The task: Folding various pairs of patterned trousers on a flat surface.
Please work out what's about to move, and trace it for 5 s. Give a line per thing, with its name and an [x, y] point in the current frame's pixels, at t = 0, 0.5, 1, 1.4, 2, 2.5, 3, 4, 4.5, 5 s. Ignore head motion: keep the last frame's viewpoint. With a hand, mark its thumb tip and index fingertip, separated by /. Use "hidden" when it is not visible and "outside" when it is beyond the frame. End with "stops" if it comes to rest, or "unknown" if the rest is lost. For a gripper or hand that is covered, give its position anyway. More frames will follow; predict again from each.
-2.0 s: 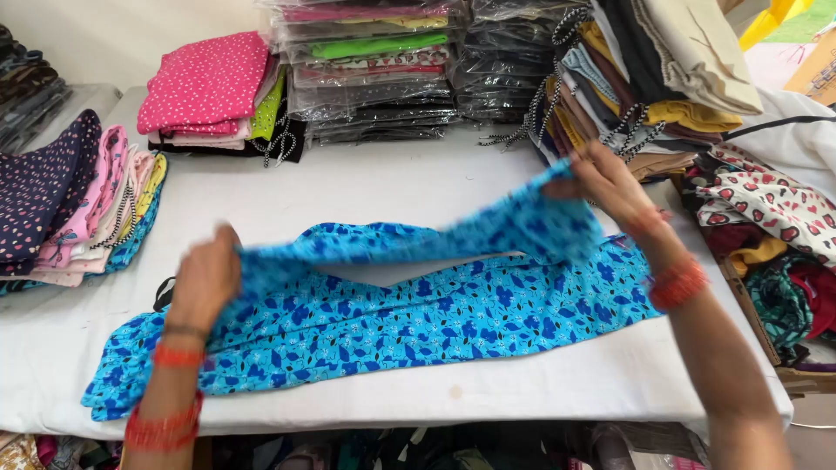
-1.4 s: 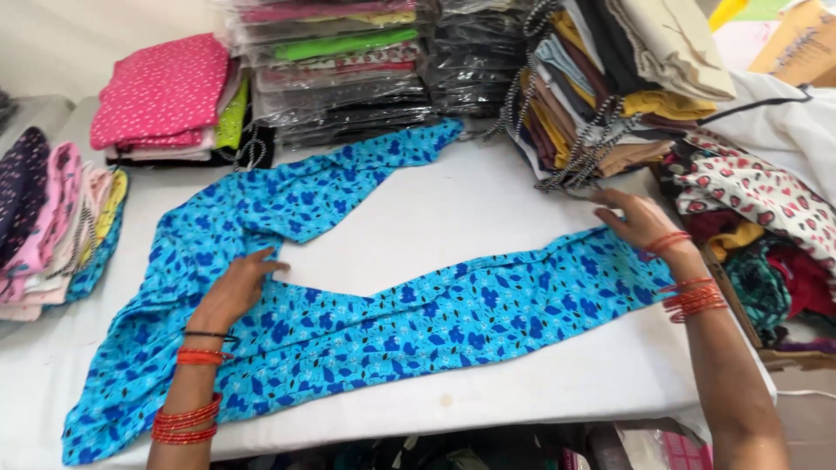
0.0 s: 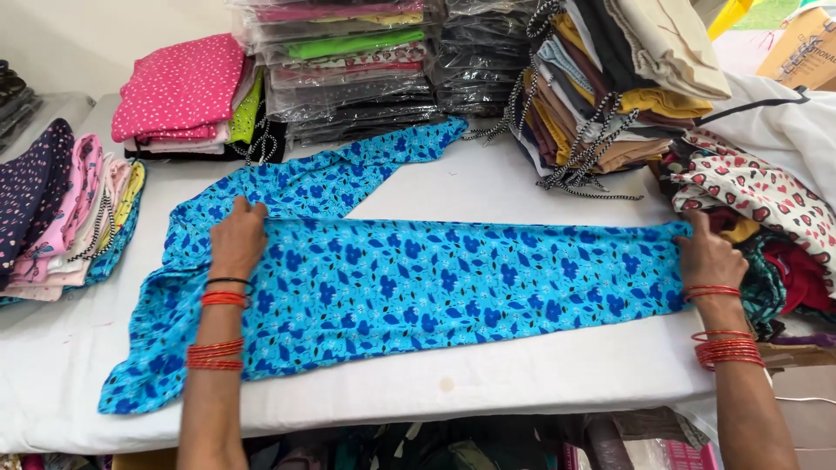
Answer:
blue floral trousers: [372, 281] [376, 281] [379, 279] [358, 304] [355, 321] [365, 314] [358, 309] [350, 309] [363, 302] [356, 301]
left hand: [255, 226]/[261, 214] [226, 265]/[227, 248] [178, 354]/[136, 360] [119, 362]/[86, 358] [205, 305]/[204, 284] [302, 271]/[299, 261] [288, 261]/[288, 256] [436, 349]/[444, 305] [385, 343]/[380, 301] [182, 343]/[155, 328]
right hand: [676, 239]/[691, 213] [687, 269]/[713, 240] [701, 278]/[723, 263] [725, 281]/[738, 274] [667, 269]/[672, 255] [648, 254]/[643, 242] [649, 243]/[653, 240] [635, 258]/[659, 229] stops

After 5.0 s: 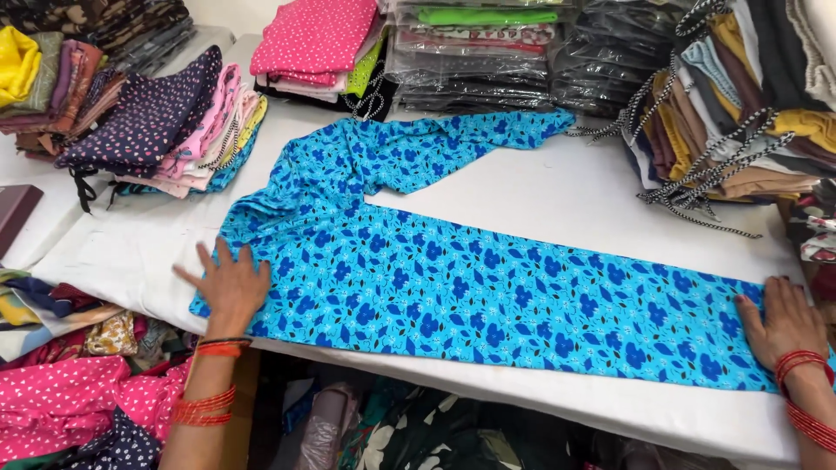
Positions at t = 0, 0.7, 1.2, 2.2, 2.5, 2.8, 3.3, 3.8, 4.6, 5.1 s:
left hand: [266, 264]/[247, 246] [308, 214]/[305, 191] [292, 204]/[291, 184] [273, 277]/[253, 244] [281, 277]/[264, 246] [450, 317]/[457, 276] [521, 282]/[529, 242] [407, 211]/[400, 181] [299, 171]/[266, 147] [243, 150]/[237, 154]
right hand: [739, 297]/[777, 274] [743, 299]/[779, 274] [744, 301]/[781, 277] [740, 298]/[774, 275] [740, 300]/[772, 276] [681, 311]/[714, 278] [627, 305]/[637, 264] [765, 296]/[792, 275] [568, 189]/[560, 178] [521, 138]/[532, 114]

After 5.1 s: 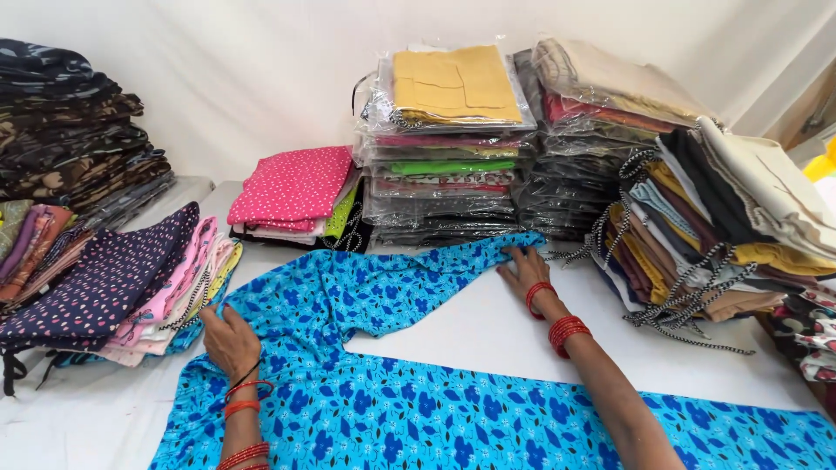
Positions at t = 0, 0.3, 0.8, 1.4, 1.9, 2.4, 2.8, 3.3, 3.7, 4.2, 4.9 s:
blue floral trousers: [411, 405] [413, 402] [420, 406] [444, 401] [441, 408] [440, 421] [440, 425] [445, 431] [437, 424] [453, 429] [443, 414]
left hand: [226, 304]/[219, 307] [214, 303]/[212, 313] [207, 298]/[210, 306] [196, 333]/[195, 337] [179, 385]/[191, 371] [163, 450]/[173, 420] outside/[180, 442] [214, 405]/[236, 392] [392, 359]/[394, 342] [341, 353]/[367, 344] [358, 324]/[350, 320]
right hand: [498, 271]/[505, 249] [520, 250]/[520, 241] [616, 266]/[612, 263] [639, 360]/[653, 341] [702, 340]/[696, 322] [835, 406]/[826, 391] outside outside/[825, 437] [751, 408]/[780, 403] [768, 438]/[798, 440] [802, 419]/[818, 422]

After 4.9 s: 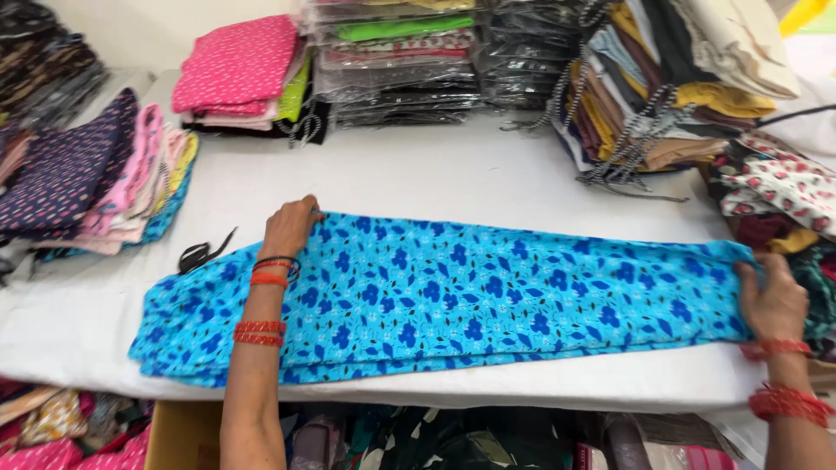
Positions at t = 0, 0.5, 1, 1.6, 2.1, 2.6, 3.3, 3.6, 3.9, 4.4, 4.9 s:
blue floral trousers: [411, 290] [401, 295] [407, 284] [404, 289] [396, 289] [401, 288] [394, 292] [406, 292] [413, 293] [413, 298] [414, 291]
left hand: [322, 215]/[313, 212] [337, 236]/[335, 220] [369, 346]/[369, 330] [378, 357]/[382, 344] [384, 362]/[389, 352] [361, 367]/[380, 350] [354, 367]/[360, 356] [372, 368]/[365, 356] [452, 305]/[457, 275] [408, 240]/[406, 209] [533, 390]/[558, 342]
right hand: [740, 265]/[754, 267] [742, 285]/[749, 281] [741, 280]/[756, 285] [726, 255]/[749, 258] [736, 259]/[757, 264] [747, 306]/[771, 268] [767, 298]/[787, 293] [798, 292]/[790, 278] [582, 307]/[574, 266] [691, 256]/[710, 226] [657, 269]/[655, 235]

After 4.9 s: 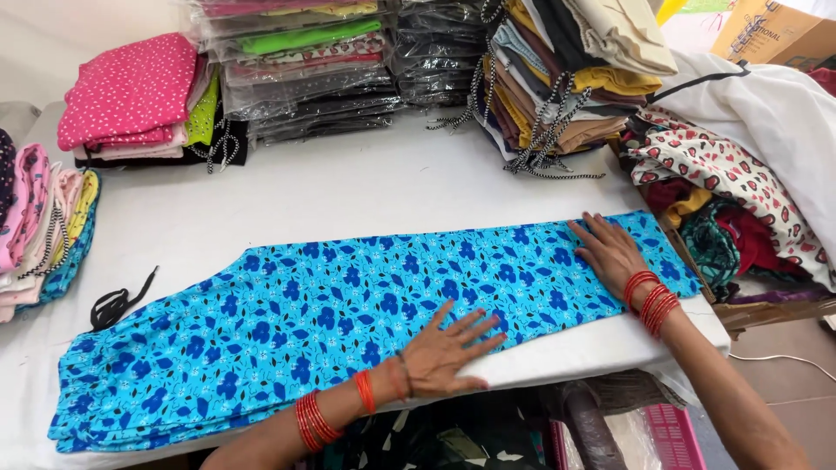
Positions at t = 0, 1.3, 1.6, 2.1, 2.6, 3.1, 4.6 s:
left hand: [487, 389]/[503, 337] [240, 334]/[212, 330] [277, 269]/[258, 246] [246, 257]/[243, 257] [292, 261]/[282, 232] [320, 380]/[295, 330] [352, 329]/[332, 284]
right hand: [582, 250]/[576, 219] [614, 239]/[620, 215] [617, 242]/[625, 215] [621, 244]/[630, 218] [620, 245]/[630, 218] [617, 239]/[625, 214] [543, 274]/[553, 235]

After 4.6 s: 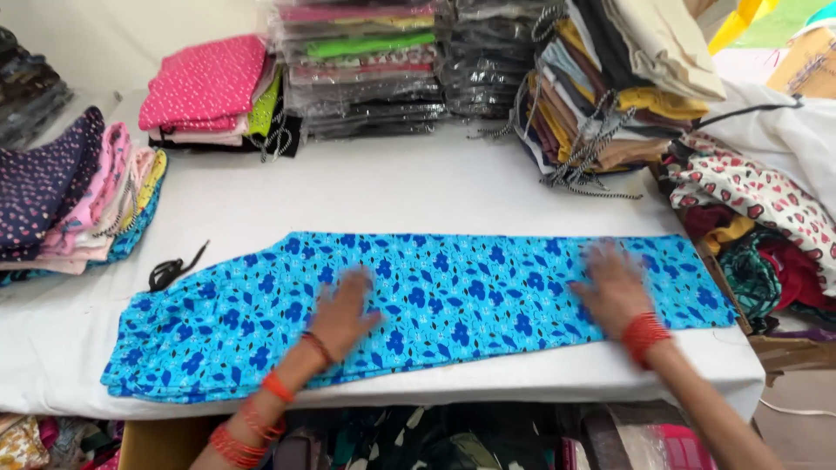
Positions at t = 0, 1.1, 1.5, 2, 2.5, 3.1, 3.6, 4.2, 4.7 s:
blue floral trousers: [392, 303] [390, 308] [390, 305] [390, 306] [352, 310] [405, 295] [454, 289] [519, 287] [477, 294]
left hand: [382, 318]/[367, 273] [211, 356]/[188, 335] [209, 354]/[184, 335] [344, 300]/[365, 280] [362, 279]/[334, 277] [668, 181]/[663, 188] [760, 186]/[748, 202] [565, 154]/[573, 160] [419, 251]/[404, 244]
right hand: [573, 285]/[587, 248] [660, 281]/[700, 252] [680, 300]/[729, 286] [543, 241]/[552, 234] [434, 374]/[416, 353] [454, 341]/[453, 286] [528, 309]/[539, 259] [591, 320]/[598, 275] [585, 352]/[592, 338]

